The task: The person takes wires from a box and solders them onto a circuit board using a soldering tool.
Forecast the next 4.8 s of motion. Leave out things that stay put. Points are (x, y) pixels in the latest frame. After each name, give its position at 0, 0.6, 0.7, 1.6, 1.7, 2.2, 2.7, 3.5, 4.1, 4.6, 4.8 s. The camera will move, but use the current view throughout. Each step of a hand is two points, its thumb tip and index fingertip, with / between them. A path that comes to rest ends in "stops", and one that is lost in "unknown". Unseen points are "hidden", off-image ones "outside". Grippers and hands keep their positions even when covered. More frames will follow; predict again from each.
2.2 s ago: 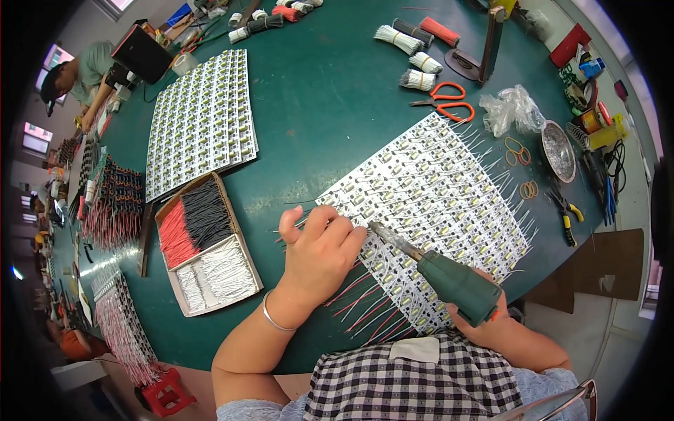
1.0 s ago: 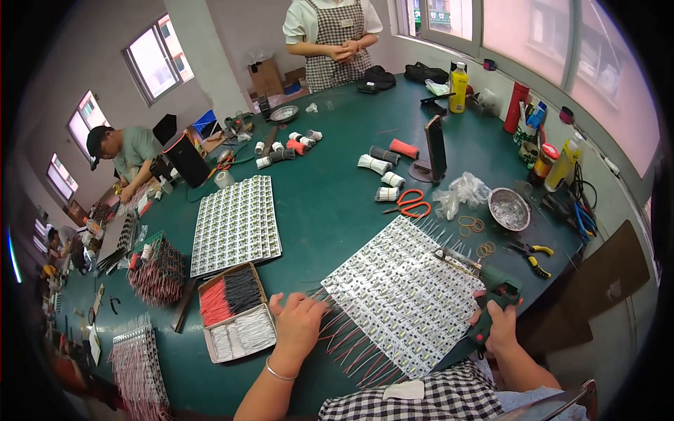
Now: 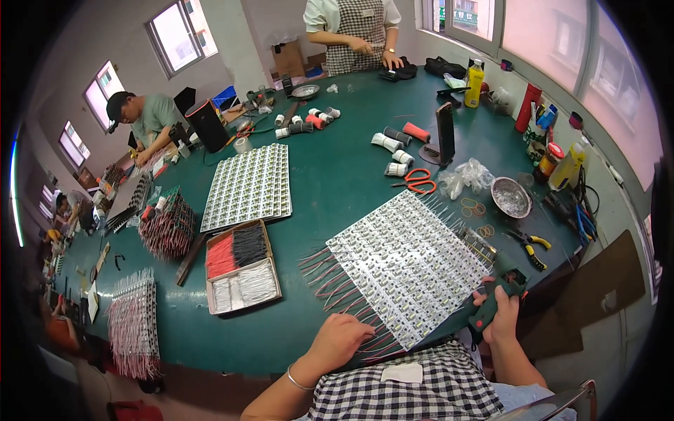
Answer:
green soldering gun: (502, 282) (505, 276) (505, 273) (488, 281) (468, 293) (468, 270) (473, 280) (470, 262) (459, 291) (442, 299) (437, 299)
left hand: (366, 338)/(371, 333) (374, 339)/(380, 334) (376, 338)/(381, 333) (408, 332)/(412, 320) (426, 328)/(432, 316) (441, 320)/(444, 310) (454, 323)/(458, 316) (328, 277)/(338, 268) (349, 278)/(354, 271) stops
right hand: (500, 288)/(499, 274) (499, 280)/(499, 268) (498, 277)/(498, 264) (466, 311)/(476, 289) (444, 328)/(456, 297) (451, 311)/(449, 275) (460, 319)/(462, 285) (462, 289)/(461, 265) (444, 310)/(438, 296) (432, 312)/(428, 299) (431, 312)/(424, 302)

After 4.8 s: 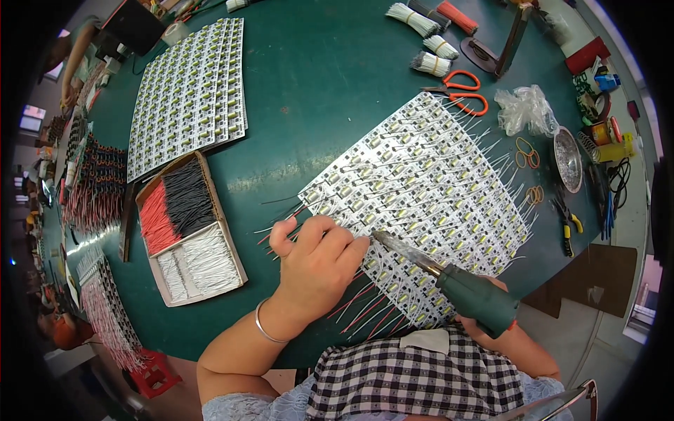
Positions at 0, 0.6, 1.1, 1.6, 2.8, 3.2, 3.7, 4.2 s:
green soldering gun: (471, 294) (496, 286) (520, 282) (502, 298) (494, 309) (501, 313) (480, 317) (485, 323)
left hand: (350, 250)/(360, 243) (350, 247)/(362, 244) (355, 257)/(371, 256) (354, 260)/(368, 257) (359, 256)/(371, 253) (368, 272)/(381, 268) stops
right hand: (460, 310)/(453, 294) (479, 312)/(466, 277) (499, 307)/(497, 268) (481, 317)/(478, 294) (473, 320)/(470, 302) (480, 325)/(476, 306) (463, 332)/(472, 301) (464, 330)/(466, 311)

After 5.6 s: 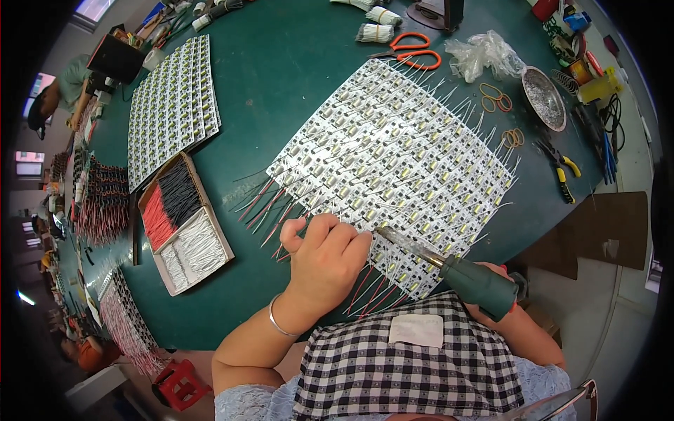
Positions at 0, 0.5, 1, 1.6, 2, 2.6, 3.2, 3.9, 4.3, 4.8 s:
green soldering gun: (474, 284) (494, 286) (506, 284) (489, 284) (473, 282) (480, 285) (491, 280) (515, 264) (515, 281) (489, 289)
left hand: (356, 243)/(366, 239) (357, 242)/(364, 240) (325, 253)/(338, 247) (356, 244)/(351, 240) (355, 247)/(357, 243) (354, 252)/(361, 246) (355, 250)/(360, 246) (323, 263)/(330, 258) (360, 265)/(372, 255) (364, 261)/(375, 252)
right hand: (460, 303)/(462, 267) (471, 284)/(470, 269) (487, 295)/(486, 274) (468, 298)/(465, 271) (460, 303)/(464, 264) (465, 303)/(469, 265) (466, 301)/(464, 272) (497, 287)/(496, 250) (494, 297)/(492, 268) (470, 305)/(468, 286)

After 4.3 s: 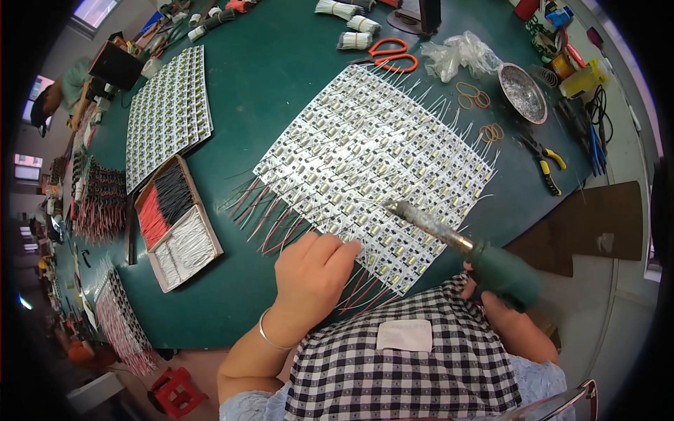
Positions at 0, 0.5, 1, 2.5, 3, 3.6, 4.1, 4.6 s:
green soldering gun: (499, 272) (473, 281) (467, 284) (582, 154) (594, 184) (605, 228) (495, 288) (480, 292)
left hand: (341, 258)/(351, 248) (346, 256)/(355, 246) (347, 255)/(355, 246) (343, 251)/(351, 245) (332, 250)/(337, 232) (351, 262)/(352, 260) (366, 256)/(368, 252) (364, 259)/(369, 257)
right hand: (478, 289)/(475, 260) (454, 298)/(452, 279) (453, 304)/(450, 271) (569, 168)/(576, 157) unknown

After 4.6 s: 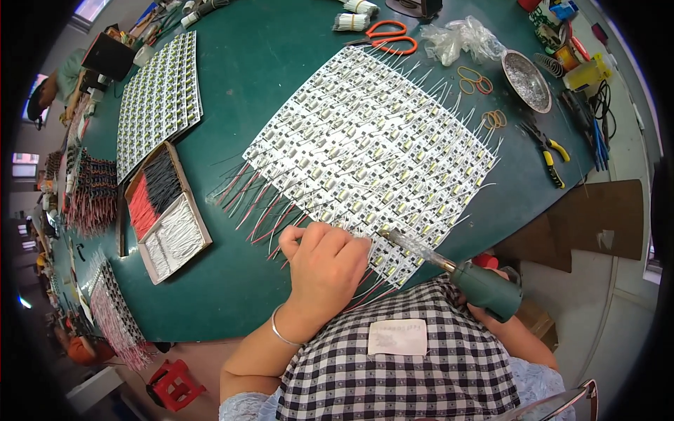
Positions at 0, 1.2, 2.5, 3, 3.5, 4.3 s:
green soldering gun: (481, 286) (501, 269) (507, 257) (503, 249) (506, 253) (459, 259)
small bunch of black wires: hidden hidden hidden (168, 166) (160, 180) (404, 270)
left hand: (359, 248)/(365, 247) (366, 251)/(367, 246) (165, 173)/(165, 167) (163, 167)/(161, 164) (169, 192)/(167, 181) (403, 279)/(410, 274)
right hand: (463, 293)/(461, 288) (469, 277)/(468, 268) (491, 278)/(482, 245) (488, 271)/(481, 241) (484, 273)/(479, 241) (440, 287)/(434, 268)

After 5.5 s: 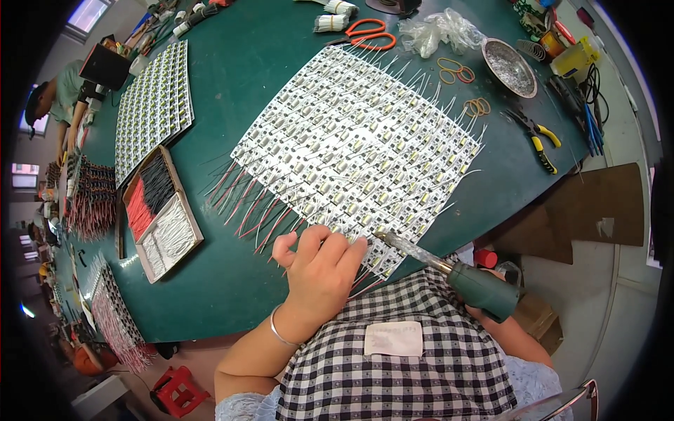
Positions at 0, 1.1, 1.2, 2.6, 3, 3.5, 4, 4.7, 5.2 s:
green soldering gun: (477, 287) (491, 296) (487, 297) (499, 301) (493, 305) (484, 307) (503, 297) (512, 240) (513, 221)
small bunch of black wires: (368, 241) (381, 250) (382, 248) (394, 240) (394, 260) (393, 260) (391, 259) (168, 205) (150, 182)
left hand: (351, 251)/(360, 245) (357, 260)/(368, 250) (362, 261)/(372, 251) (372, 256)/(386, 248) (374, 272)/(385, 265) (373, 268)/(386, 264) (372, 269)/(386, 263) (166, 212)/(162, 210) (151, 189)/(148, 186)
right hand: (460, 303)/(456, 287) (468, 310)/(471, 286) (470, 307)/(470, 288) (476, 315)/(479, 292) (472, 312)/(473, 297) (465, 314)/(464, 300) (480, 306)/(475, 297) (498, 269)/(487, 232) (494, 249)/(490, 217)

